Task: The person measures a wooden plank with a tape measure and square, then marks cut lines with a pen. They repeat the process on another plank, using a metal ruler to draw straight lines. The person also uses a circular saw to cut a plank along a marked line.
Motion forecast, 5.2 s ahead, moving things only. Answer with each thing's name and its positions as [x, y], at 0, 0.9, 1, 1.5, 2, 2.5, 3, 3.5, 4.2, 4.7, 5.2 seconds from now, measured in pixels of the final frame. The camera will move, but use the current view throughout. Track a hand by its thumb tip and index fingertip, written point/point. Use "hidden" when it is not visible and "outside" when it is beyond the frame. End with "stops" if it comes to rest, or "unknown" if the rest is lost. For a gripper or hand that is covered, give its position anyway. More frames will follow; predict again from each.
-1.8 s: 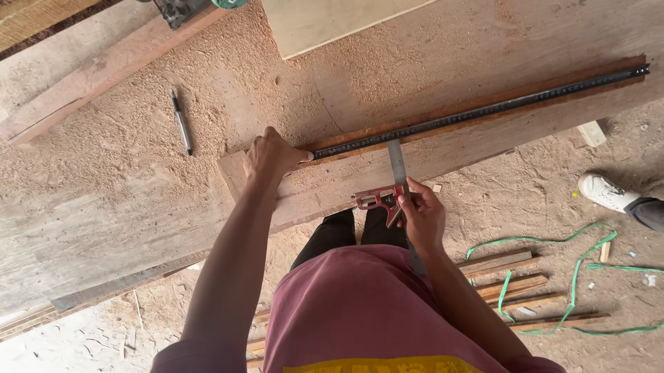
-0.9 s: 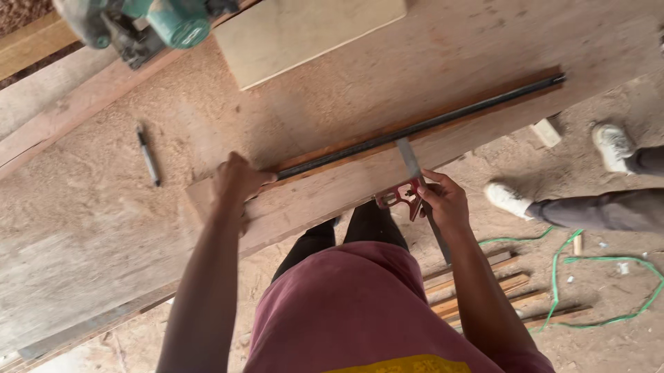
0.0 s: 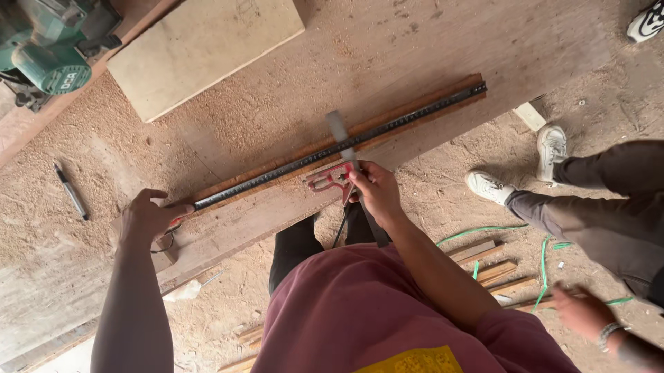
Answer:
orange tape measure with black blade: [178, 217] [179, 219] [178, 220] [178, 220] [177, 222] [174, 221] [175, 221] [176, 220] [177, 220] [180, 209] [224, 221]
combination square with red head: [350, 176] [358, 167] [358, 167] [357, 167] [356, 168] [354, 168] [348, 171] [353, 168] [353, 168] [352, 163] [353, 160]
left hand: [192, 210]/[162, 196] [193, 211]/[165, 197] [193, 210]/[164, 197] [193, 212]/[165, 198] [192, 213]/[163, 198] [191, 212]/[163, 197] [193, 212]/[164, 197] [193, 211]/[165, 197] [195, 211]/[165, 196] [192, 203]/[184, 194] [226, 207]/[225, 200]
right hand: [352, 171]/[349, 166] [358, 165]/[354, 160] [360, 164]/[355, 160] [357, 161]/[354, 162] [357, 163]/[351, 163] [353, 163]/[347, 160] [349, 167]/[345, 164] [352, 163]/[350, 161] [352, 161]/[349, 161] [350, 155]/[352, 167] [349, 150]/[350, 164]

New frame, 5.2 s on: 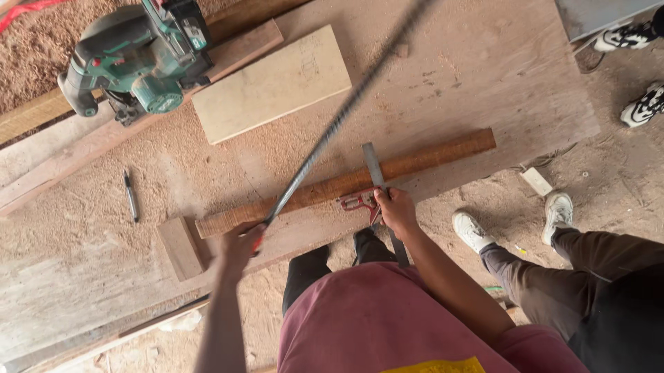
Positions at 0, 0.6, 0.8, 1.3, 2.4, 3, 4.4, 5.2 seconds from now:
orange tape measure with black blade: [256, 240] [306, 227] [304, 218] [275, 207] [238, 218] [226, 219] [230, 221] [226, 225]
left hand: [261, 227]/[260, 222] [301, 205]/[306, 207] [302, 196]/[305, 196] [280, 202]/[278, 202] [243, 215]/[239, 219] [232, 215]/[227, 217] [241, 217]/[213, 208] [236, 220]/[217, 208]

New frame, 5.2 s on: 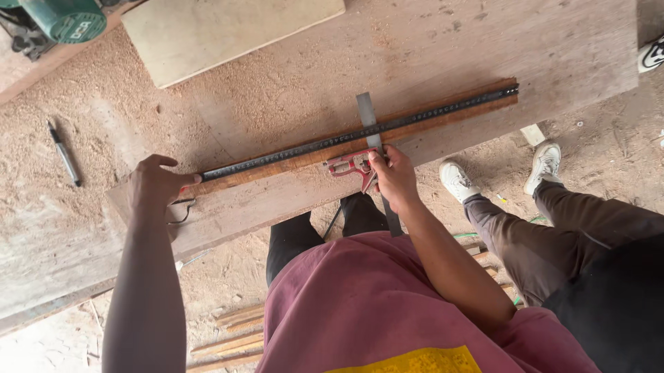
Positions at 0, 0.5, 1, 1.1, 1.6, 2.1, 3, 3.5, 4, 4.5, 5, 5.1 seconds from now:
orange tape measure with black blade: [187, 186] [187, 187] [186, 187] [185, 186] [186, 186] [185, 186] [190, 178] [248, 199] [303, 205] [296, 203] [246, 165] [240, 157]
combination square with red head: [372, 160] [372, 159] [369, 160] [368, 160] [370, 160] [372, 159] [371, 156] [369, 155] [368, 155] [365, 152] stops
left hand: [198, 182]/[173, 166] [198, 180]/[174, 166] [199, 180]/[176, 167] [199, 179]/[175, 166] [198, 179]/[174, 166] [200, 179]/[179, 165] [198, 174]/[194, 170] [255, 182]/[257, 181] [289, 181]/[307, 175] [280, 180]/[297, 178] [261, 154]/[243, 141] [254, 138]/[235, 126]
right hand: [372, 152]/[369, 156] [371, 152]/[366, 157] [368, 154]/[365, 161] [368, 154]/[365, 160] [370, 154]/[366, 158] [371, 152]/[367, 158] [369, 147]/[367, 155] [367, 146]/[364, 151] [365, 144]/[362, 151] [362, 146]/[360, 153] [360, 143]/[357, 151] [360, 140]/[358, 152]

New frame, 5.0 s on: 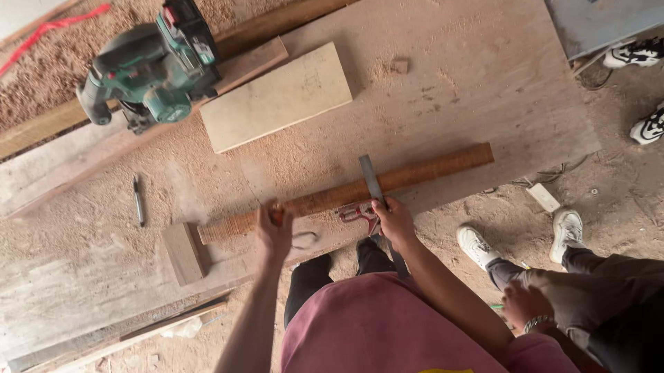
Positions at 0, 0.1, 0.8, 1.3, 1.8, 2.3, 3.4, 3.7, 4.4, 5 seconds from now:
orange tape measure with black blade: [277, 216] [273, 207] [270, 193] stops
combination square with red head: [376, 208] [374, 209] [375, 199] [375, 195] [384, 206] [387, 208] [391, 206] [387, 223] [391, 218] [387, 214]
grey and black pen: [138, 201] [138, 201] [138, 201] [138, 201] [138, 201] [138, 201] [138, 201] [138, 201] [350, 146] [429, 181]
left hand: [290, 207]/[277, 198] [286, 194]/[271, 185] [345, 205]/[341, 180] [356, 205]/[356, 189] [363, 202]/[364, 199] [371, 202]/[382, 186] [387, 180]/[379, 168] [385, 186]/[380, 170] [375, 209]/[386, 185] [367, 205]/[383, 188]
right hand: [373, 201]/[371, 208] [373, 199]/[372, 209] [369, 193]/[367, 198] [372, 197]/[369, 202] [381, 196]/[377, 205] [383, 198]/[379, 208] [290, 128]/[297, 112] [231, 190]/[223, 183] [319, 160]/[328, 163] [398, 181]/[399, 177]

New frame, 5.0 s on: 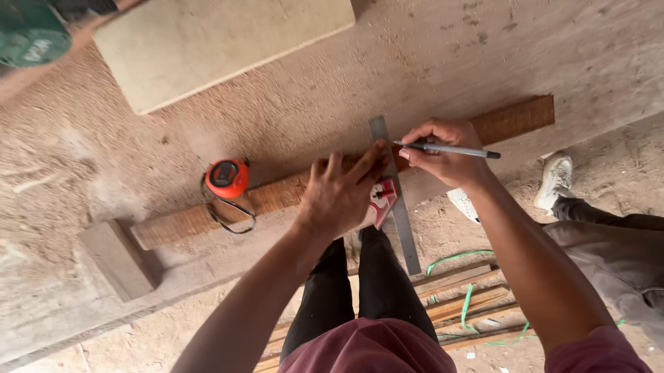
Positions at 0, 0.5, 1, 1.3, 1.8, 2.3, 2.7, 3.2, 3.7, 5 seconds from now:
orange tape measure with black blade: [227, 178] [227, 178] [227, 178] [227, 178] [227, 178] [227, 178] [227, 178] [227, 178] [205, 202] [204, 237]
combination square with red head: [391, 195] [391, 192] [391, 190] [391, 190] [391, 189] [391, 188] [389, 184] [475, 14] outside outside
grey and black pen: [448, 149] [442, 140] [446, 144] [450, 144] [449, 137] [445, 154] [424, 238] [533, 75] [473, 31] [442, 156]
left hand: [364, 182]/[386, 158] [371, 176]/[384, 154] [373, 178]/[386, 155] [375, 178]/[387, 156] [370, 180]/[386, 156] [373, 181]/[382, 157] [369, 173]/[385, 148] [271, 180]/[202, 137] [206, 192]/[211, 171] [209, 226]/[211, 232]
right hand: [405, 149]/[407, 143] [405, 141]/[413, 145] [406, 140]/[417, 144] [407, 151]/[421, 154] [406, 136]/[415, 141] [408, 167]/[418, 167] [396, 226]/[410, 222] [485, 68]/[503, 66] [447, 22]/[469, 4] [409, 161]/[421, 150]

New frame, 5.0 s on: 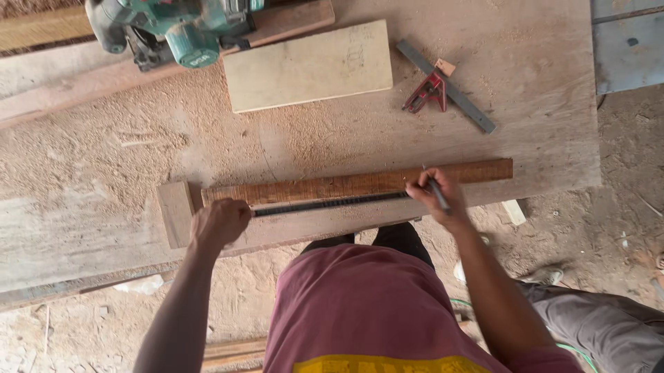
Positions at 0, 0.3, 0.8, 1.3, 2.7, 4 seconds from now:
orange tape measure with black blade: [251, 213] [255, 211] [255, 209] [256, 209] [240, 200] [241, 198]
grey and black pen: [436, 191] [420, 200] [421, 203] [416, 202] [430, 194] [433, 199]
left hand: [251, 210]/[248, 216] [255, 207]/[254, 210] [255, 209]/[252, 211] [255, 209]/[252, 210] [238, 201]/[208, 180] [243, 195]/[232, 196]
right hand: [412, 189]/[422, 183] [405, 183]/[412, 180] [402, 190]/[414, 181] [398, 188]/[413, 183] [404, 187]/[428, 174] [411, 199]/[424, 178]

